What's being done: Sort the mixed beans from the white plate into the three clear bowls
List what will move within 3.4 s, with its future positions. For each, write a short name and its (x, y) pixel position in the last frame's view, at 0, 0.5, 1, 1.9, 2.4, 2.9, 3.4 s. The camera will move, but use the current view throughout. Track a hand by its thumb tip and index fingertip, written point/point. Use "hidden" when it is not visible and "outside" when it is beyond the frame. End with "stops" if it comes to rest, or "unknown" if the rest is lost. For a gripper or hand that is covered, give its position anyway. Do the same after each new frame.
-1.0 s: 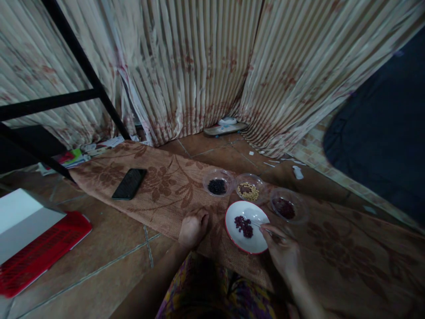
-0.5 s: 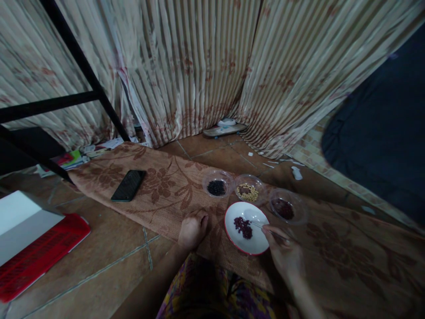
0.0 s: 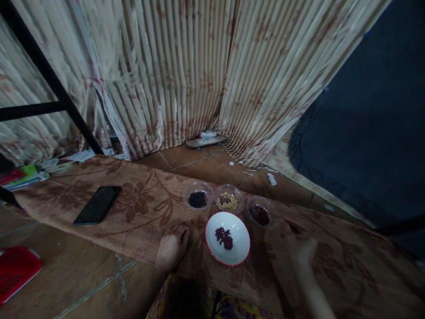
pair of metal chopsticks: (286, 223) (273, 242) (256, 251) stops
right hand: (282, 221)/(283, 222) (263, 237)/(264, 237) (252, 253)/(250, 249) (249, 251)/(247, 248) stops

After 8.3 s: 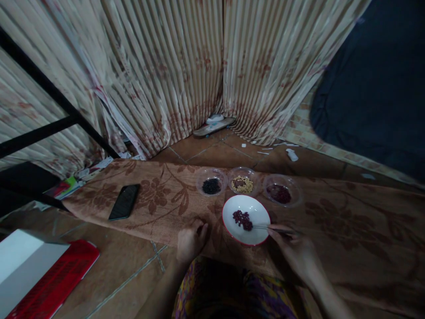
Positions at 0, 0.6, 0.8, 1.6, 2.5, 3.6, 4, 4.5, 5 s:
pair of metal chopsticks: (274, 229) (276, 230) (282, 223) (279, 229) (274, 232) (275, 235) (274, 234) (277, 231) (310, 203)
red bean: hidden (255, 226) (259, 219) hidden hidden hidden hidden hidden hidden
right hand: (270, 229)/(268, 229) (272, 229)/(269, 229) (281, 224)/(278, 223) (278, 230)/(275, 227) (269, 234)/(267, 234) (270, 235)/(268, 234) (270, 236)/(267, 233) (275, 234)/(272, 232) (306, 202)/(303, 201)

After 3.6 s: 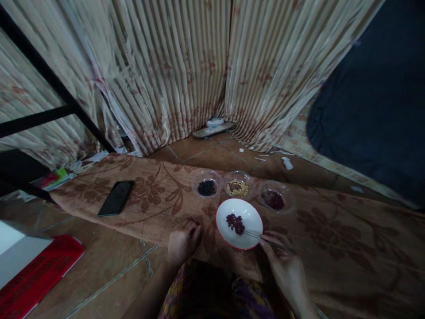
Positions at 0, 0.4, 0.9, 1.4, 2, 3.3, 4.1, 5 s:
pair of metal chopsticks: (267, 241) (266, 240) (269, 236) (303, 211) (267, 240) (266, 238) (278, 222) (264, 229)
right hand: (262, 240)/(260, 239) (262, 241)/(259, 239) (267, 239)/(264, 237) (298, 209)/(296, 208) (263, 242)/(262, 242) (262, 239)/(260, 239) (275, 224)/(273, 222) (261, 234)/(259, 232)

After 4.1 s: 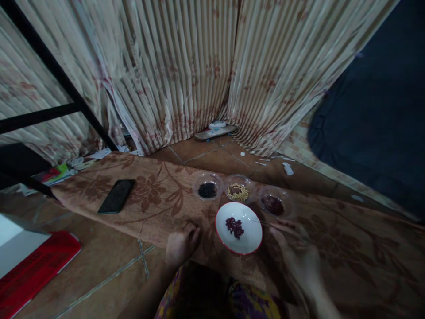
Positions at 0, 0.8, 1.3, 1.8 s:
pair of metal chopsticks: (278, 228) (264, 234) (264, 235) hidden
right hand: (275, 230)/(273, 227) (261, 239)/(258, 237) (260, 238)/(257, 236) unknown

